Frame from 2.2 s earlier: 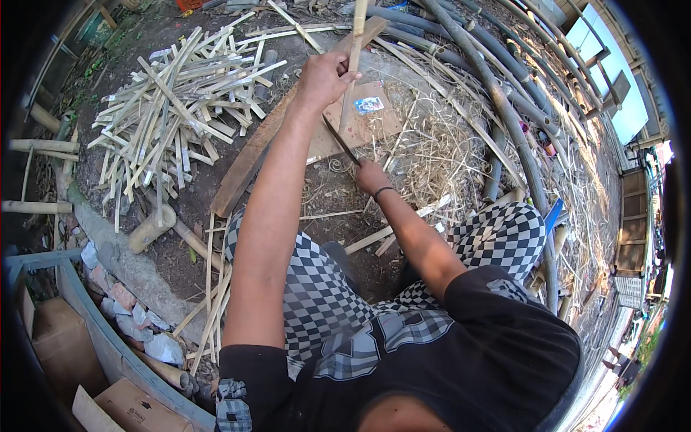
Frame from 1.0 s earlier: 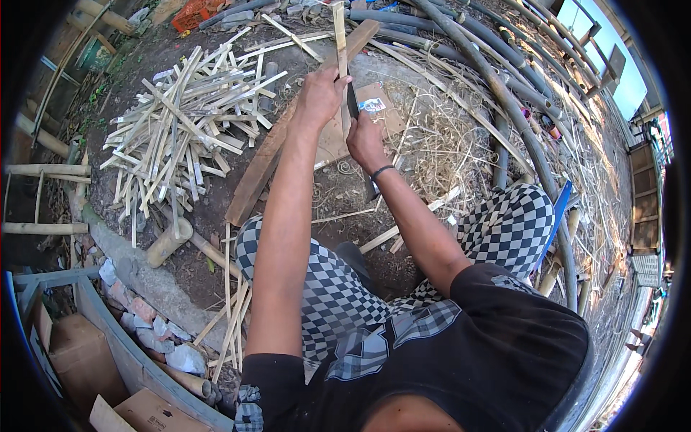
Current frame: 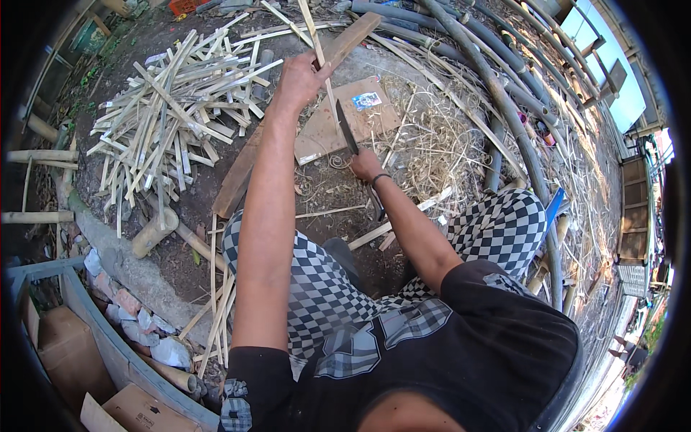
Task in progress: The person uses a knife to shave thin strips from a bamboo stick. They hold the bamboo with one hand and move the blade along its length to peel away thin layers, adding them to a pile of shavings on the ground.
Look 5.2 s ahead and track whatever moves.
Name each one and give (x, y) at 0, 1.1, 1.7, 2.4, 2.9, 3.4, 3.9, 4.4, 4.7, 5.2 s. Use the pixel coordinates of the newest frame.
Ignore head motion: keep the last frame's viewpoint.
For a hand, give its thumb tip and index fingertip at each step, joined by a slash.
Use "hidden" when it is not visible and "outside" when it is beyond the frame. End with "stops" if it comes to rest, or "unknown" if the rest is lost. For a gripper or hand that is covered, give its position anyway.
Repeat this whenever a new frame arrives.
bamboo strip: (321, 58) (309, 61) (318, 59) (310, 66) (318, 63) (305, 65) (305, 68) (306, 67) (312, 64) (317, 62)
machete knife: (353, 147) (350, 139) (346, 103) (345, 105) (347, 116) (340, 119) (347, 108) (349, 122) (352, 121) (344, 105)
left hand: (333, 62)/(325, 57) (321, 65)/(317, 63) (337, 63)/(323, 63) (328, 66)/(312, 58) (338, 60)/(321, 62) (322, 61)/(305, 58) (326, 66)/(304, 57) (327, 68)/(307, 56) (330, 66)/(309, 55) (328, 61)/(323, 59)
right hand: (354, 153)/(358, 152) (348, 139)/(353, 139) (345, 111)/(350, 113) (342, 110)/(346, 111) (345, 120)/(351, 121) (340, 117)/(345, 118) (346, 118)/(352, 116) (349, 123)/(355, 123) (351, 130)/(357, 128) (342, 117)/(347, 116)

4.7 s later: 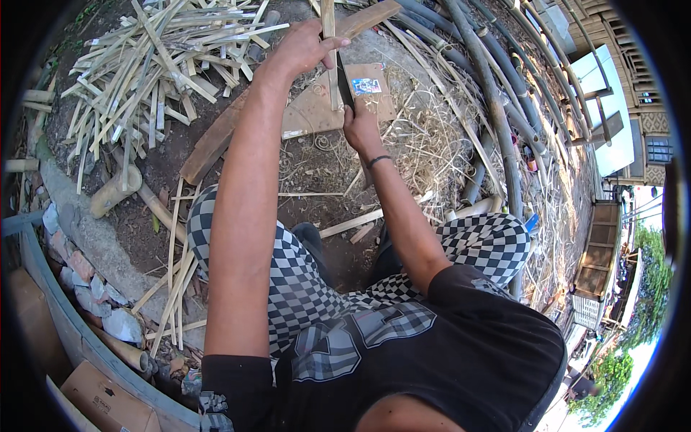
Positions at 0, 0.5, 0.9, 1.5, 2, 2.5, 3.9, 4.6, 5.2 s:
bamboo strip: (328, 35) (335, 33) (345, 36) (332, 34) (332, 34) (336, 36) (328, 31) (330, 34) (323, 31)
machete knife: (349, 104) (346, 85) (347, 95) (342, 125) (341, 114) (342, 105) (348, 97) (343, 115) (338, 87)
left hand: (350, 41)/(327, 25) (348, 36)/(341, 32) (355, 35)/(352, 34) (343, 31)/(335, 37) (349, 33)/(336, 38) (360, 39)/(342, 47) (353, 31)/(338, 42) (354, 33)/(338, 44) (343, 23)/(331, 38)
right hand: (346, 113)/(351, 112) (341, 97)/(347, 98) (342, 107)/(345, 107) (338, 130)/(346, 129) (341, 117)/(346, 120) (342, 105)/(345, 106) (347, 103)/(352, 103) (339, 120)/(343, 120) (333, 93)/(338, 92)

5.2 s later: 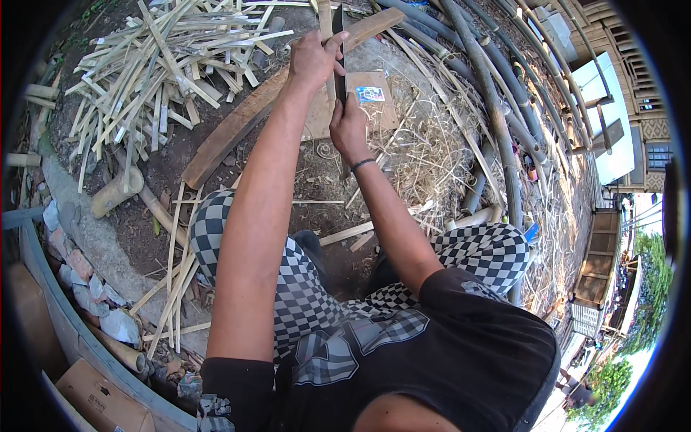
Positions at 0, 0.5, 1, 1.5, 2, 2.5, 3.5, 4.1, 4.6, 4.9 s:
bamboo strip: (327, 39) (326, 38) (330, 40) (327, 41) (312, 42) (303, 40) (316, 37) (316, 35) (325, 35) (326, 36)
machete knife: (341, 95) (343, 120) (345, 93) (341, 117) (337, 99) (334, 105) (345, 106) (340, 127) (346, 137) (351, 96)
left hand: (347, 32)/(335, 47) (345, 30)/(334, 43) (352, 41)/(334, 55) (349, 37)/(332, 49) (338, 33)/(325, 46) (326, 33)/(313, 47) (335, 27)/(325, 43) (338, 29)/(325, 48) (343, 36)/(333, 44) (346, 39)/(334, 45)
right hand: (336, 102)/(341, 100) (335, 128)/(340, 129) (344, 100)/(348, 101) (339, 118)/(344, 118) (335, 105)/(339, 107) (334, 107)/(340, 109) (344, 109)/(349, 111) (339, 130)/(343, 132) (345, 141)/(349, 143) (348, 102)/(352, 105)

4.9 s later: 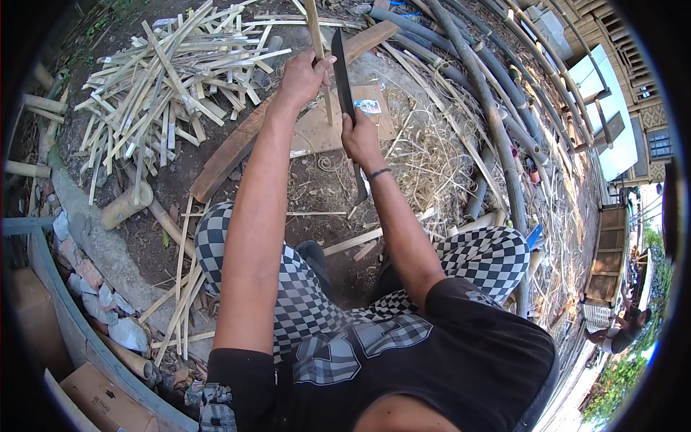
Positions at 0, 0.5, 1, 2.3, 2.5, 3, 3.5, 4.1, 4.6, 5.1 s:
bamboo strip: (318, 54) (315, 53) (323, 51) (384, 4) (455, 38) (491, 63) (451, 69) (447, 71) (447, 49) (469, 79)
machete knife: (348, 110) (336, 126) (343, 114) (453, 70) (533, 74) (538, 80) (517, 65) (515, 61) (487, 24) (454, 49)
left hand: (337, 55)/(327, 62) (332, 50)/(322, 60) (341, 52)/(327, 60) outside outside (431, 69)/(433, 16) (406, 75)/(379, 74) (421, 74)/(400, 85) (447, 42)/(426, 70) (484, 64)/(455, 82)
right hand: (345, 116)/(349, 118) (337, 123)/(341, 126) (337, 125)/(340, 127) (443, 53)/(439, 69) (549, 75)/(522, 79) (533, 76)/(519, 82) (504, 62)/(496, 70) (507, 61)/(491, 67) (484, 66)/(479, 72) (481, 67)/(479, 70)

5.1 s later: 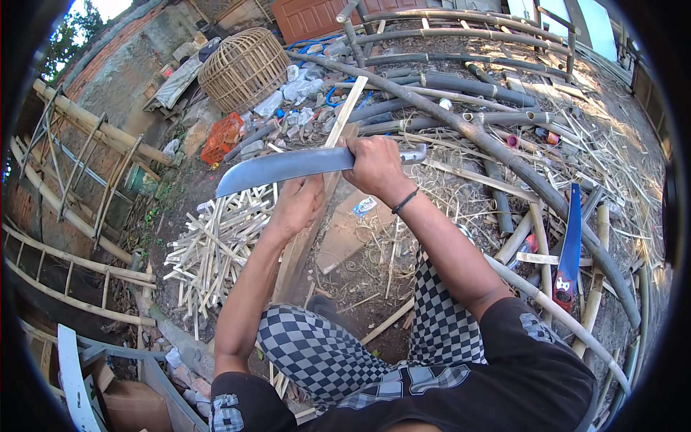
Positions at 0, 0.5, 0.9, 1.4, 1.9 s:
bamboo strip: (321, 181) (302, 178) (295, 197) (276, 186) (267, 184)
machete knife: (318, 161) (312, 152) (307, 175) (278, 162) (271, 126)
left hand: (321, 164)/(315, 190) (298, 164)/(294, 192) (292, 178)/(290, 211) (268, 171)/(272, 205) (259, 176)/(264, 213)
right hand: (343, 152)/(350, 151) (334, 139)/(348, 150) (336, 150)/(338, 148) (308, 155)/(318, 159) (302, 125)/(310, 132)

